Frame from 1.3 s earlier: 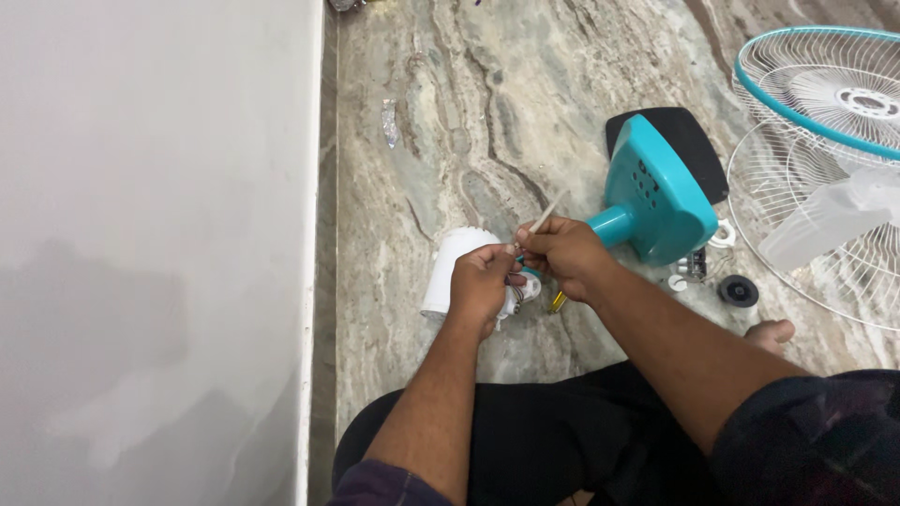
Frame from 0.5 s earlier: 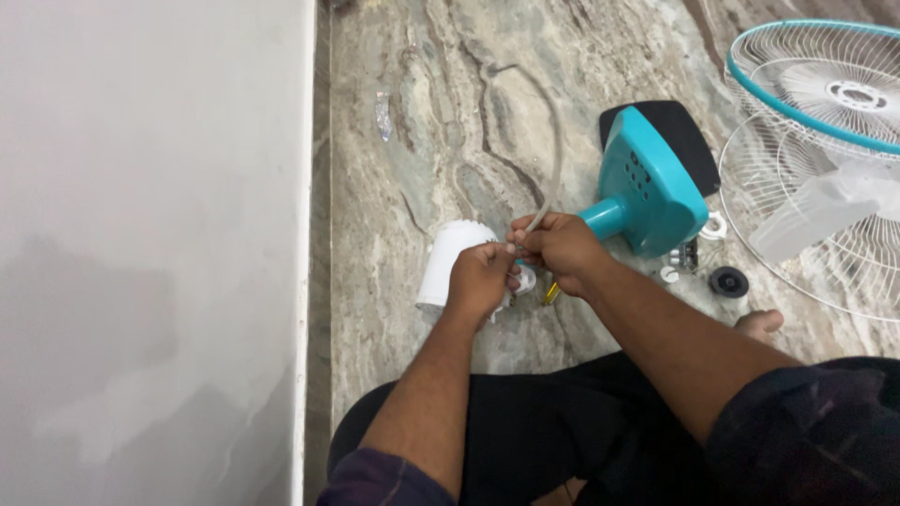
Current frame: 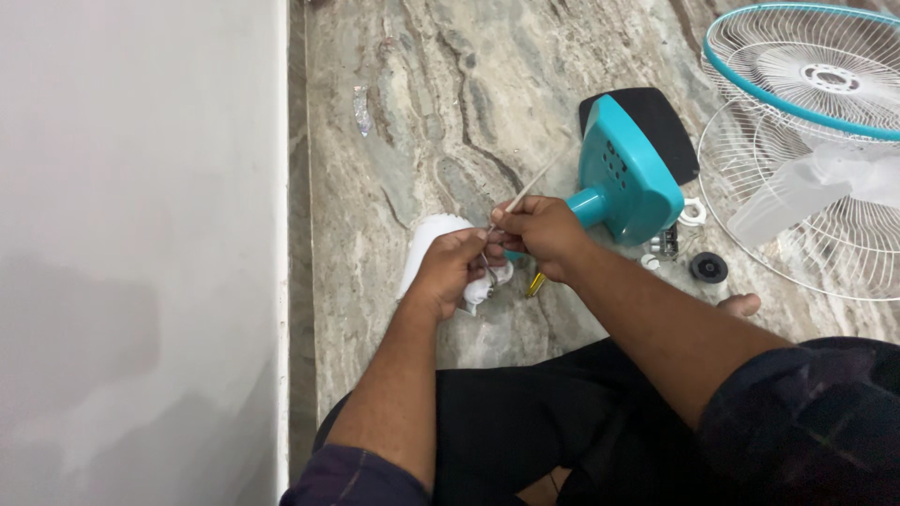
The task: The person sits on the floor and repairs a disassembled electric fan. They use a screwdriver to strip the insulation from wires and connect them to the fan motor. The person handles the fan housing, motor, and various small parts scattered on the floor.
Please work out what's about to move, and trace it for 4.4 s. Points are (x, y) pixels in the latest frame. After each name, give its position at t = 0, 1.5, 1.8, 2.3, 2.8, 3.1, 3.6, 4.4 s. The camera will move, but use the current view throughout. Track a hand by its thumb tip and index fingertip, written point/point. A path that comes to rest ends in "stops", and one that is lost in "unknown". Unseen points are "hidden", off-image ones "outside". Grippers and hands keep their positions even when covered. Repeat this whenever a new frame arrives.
white wire insulation sleeve: (537, 177) (519, 183) (528, 166) (530, 132) (526, 172) (531, 132) (540, 182) (467, 210)
bundle of colored motor wires: (487, 256) (489, 259) (490, 259) (487, 244) (488, 247) (488, 246) (493, 251) (476, 240)
white fan motor: (427, 253) (427, 253) (427, 253) (427, 253) (427, 253) (427, 253) (427, 253) (458, 268)
left hand: (482, 233)/(498, 242) (489, 228)/(498, 236) (489, 229)/(499, 232) (481, 227)/(487, 230) (486, 226)/(493, 234) (488, 228)/(496, 233) (495, 233)/(499, 239) (457, 214)/(465, 215)
right hand: (495, 214)/(497, 216) (493, 213)/(497, 220) (491, 210)/(496, 216) (492, 212)/(492, 204) (490, 208)/(496, 212) (493, 212)/(495, 208) (495, 212)/(504, 220) (481, 240)/(479, 252)

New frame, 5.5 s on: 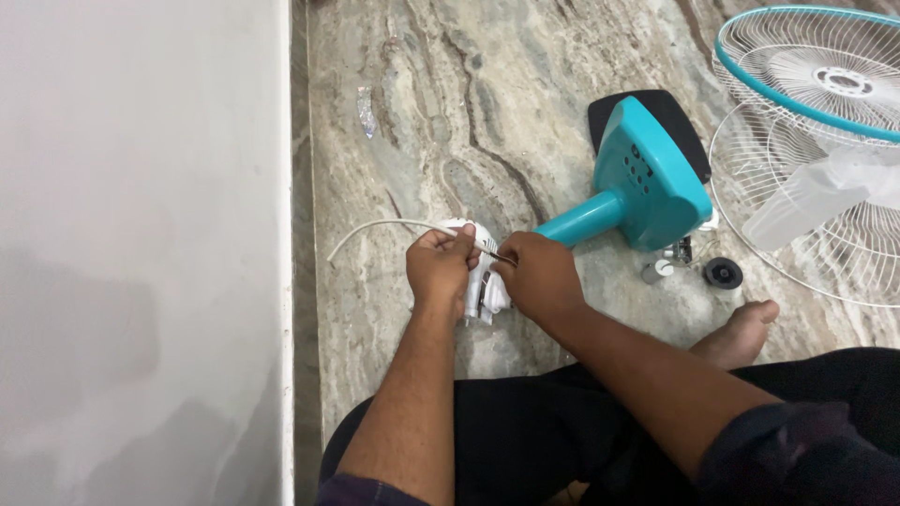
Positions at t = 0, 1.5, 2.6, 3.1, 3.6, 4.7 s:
white wire insulation sleeve: (401, 221) (441, 226) (443, 210) (431, 206) (427, 202) (440, 223)
left hand: (471, 229)/(468, 235) (481, 237)/(474, 236) (482, 240)/(476, 235) (477, 243)/(469, 226) stops
right hand: (493, 269)/(503, 257) (496, 274)/(498, 271) (495, 268)/(497, 273) (495, 263)/(495, 275) (498, 263)/(499, 277) (504, 278)/(497, 283)

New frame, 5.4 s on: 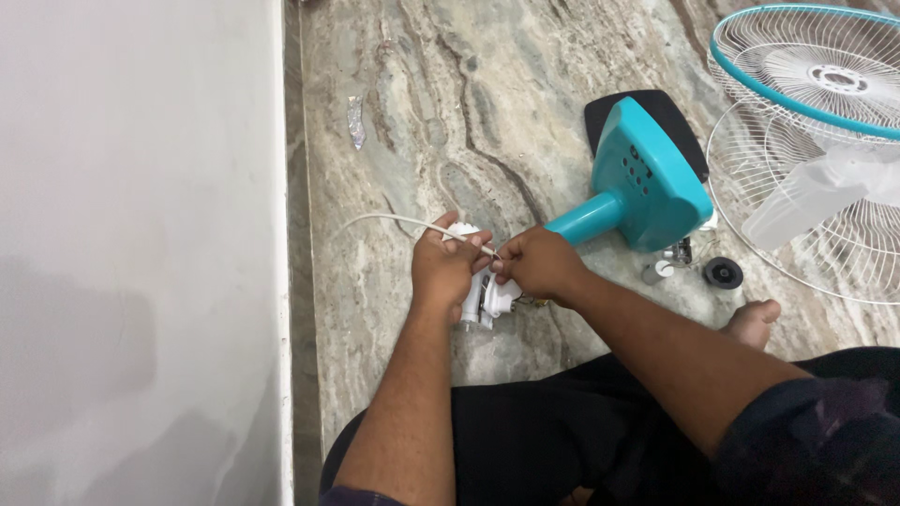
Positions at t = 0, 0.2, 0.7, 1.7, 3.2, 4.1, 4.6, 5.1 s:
white wire insulation sleeve: (415, 221) (422, 212) (445, 221) (452, 221) (414, 201) (410, 227) (435, 210) (424, 206)
left hand: (477, 238)/(455, 213) (476, 245)/(440, 215) (486, 237)/(479, 237) (488, 244)/(470, 220) (484, 237)/(486, 232) (490, 240)/(474, 232) (467, 226)/(473, 233) (459, 220)/(464, 227)

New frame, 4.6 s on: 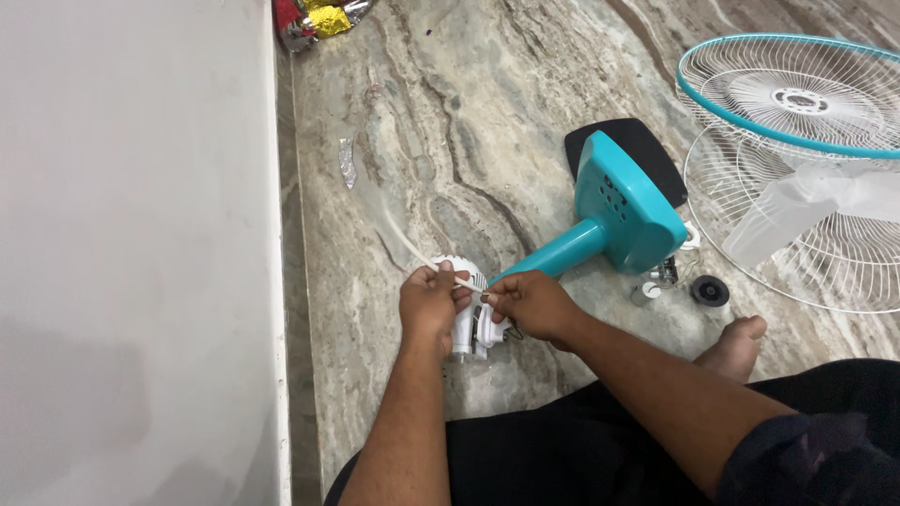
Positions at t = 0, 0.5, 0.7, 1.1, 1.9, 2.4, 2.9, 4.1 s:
white wire insulation sleeve: (415, 252) (404, 248) (404, 251) (379, 263) (397, 252) (360, 262) (405, 253) (371, 270)
bundle of colored motor wires: (487, 294) (479, 302) (478, 303) (458, 306) (467, 299) (461, 309) (475, 298) (614, 246)
left hand: (448, 264)/(454, 271) (439, 259)/(445, 265) (432, 259)/(439, 265) (405, 265)/(405, 267) (423, 257)/(431, 268) (386, 261)/(395, 267) (429, 258)/(430, 266) (535, 328)/(533, 313)
right hand: (488, 300)/(486, 306) (480, 310)/(487, 319) (477, 312)/(482, 322) (476, 323)/(480, 329) (466, 308)/(476, 323) (497, 335)/(509, 349) (479, 308)/(488, 322) (672, 191)/(642, 199)

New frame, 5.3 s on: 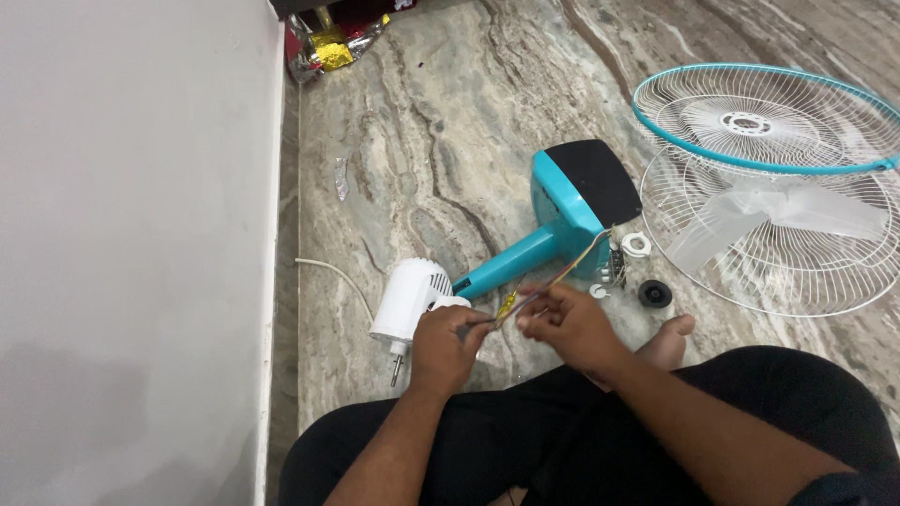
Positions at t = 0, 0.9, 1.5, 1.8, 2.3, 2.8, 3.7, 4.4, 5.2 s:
bundle of colored motor wires: (557, 280) (558, 271) (513, 242) (538, 258) (473, 253) (493, 273) (549, 261) stops
left hand: (493, 329)/(490, 324) (505, 328)/(493, 323) (481, 297)/(473, 288) (490, 293)/(480, 285) (493, 274)/(470, 271) (466, 270)/(454, 257) (303, 424)/(294, 401) (255, 425)/(233, 386) (288, 398)/(299, 351)
right hand: (525, 320)/(522, 294) (565, 267)/(565, 257) (503, 296)/(496, 256) (470, 313)/(463, 302) (467, 311)/(464, 309) (449, 308)/(447, 305) (507, 297)/(504, 299) (504, 298)/(501, 301) (501, 301)/(498, 304)

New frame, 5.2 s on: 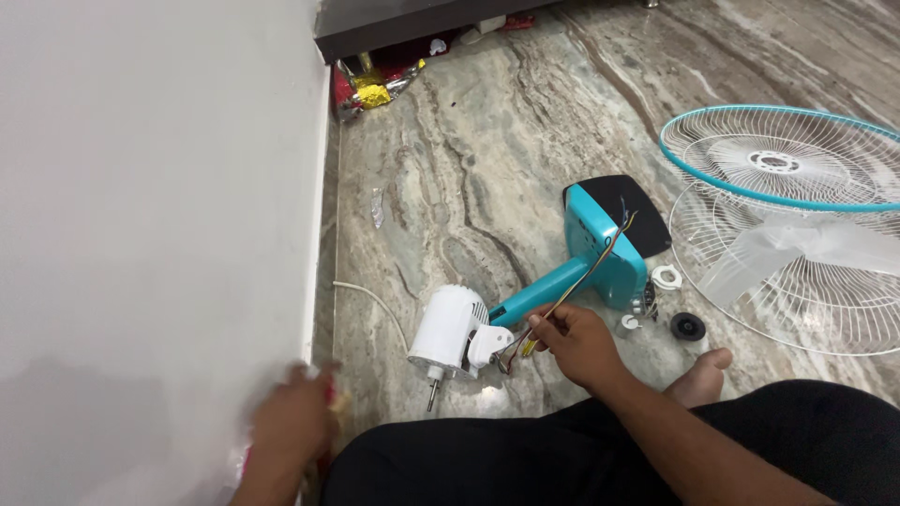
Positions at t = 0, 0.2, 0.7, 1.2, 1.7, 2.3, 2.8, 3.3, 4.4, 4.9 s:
bundle of colored motor wires: (577, 285) (574, 283) (559, 289) (548, 295) (554, 312) (563, 323) (542, 309) (462, 306) (559, 288) (575, 319)
red shiny wrapper: (329, 396) (341, 439) (314, 481) (314, 481) (314, 481) (314, 481) hidden hidden hidden hidden
left hand: (326, 412)/(336, 367) (341, 434)/(348, 395) (302, 349)/(284, 319) (531, 369)/(518, 315) (511, 333)/(514, 345) (501, 339)/(497, 352) (461, 317)/(473, 331) (462, 320)/(487, 341) (519, 361)/(517, 378) (528, 391)/(529, 383)
right hand: (532, 321)/(528, 323) (532, 322)/(529, 324) (516, 326)/(512, 329) (518, 335)/(518, 334) (541, 317)/(535, 325) (592, 310)/(585, 317) (615, 291)/(600, 294) (527, 358)/(518, 318) (558, 291)/(544, 298) (602, 273)/(586, 274)

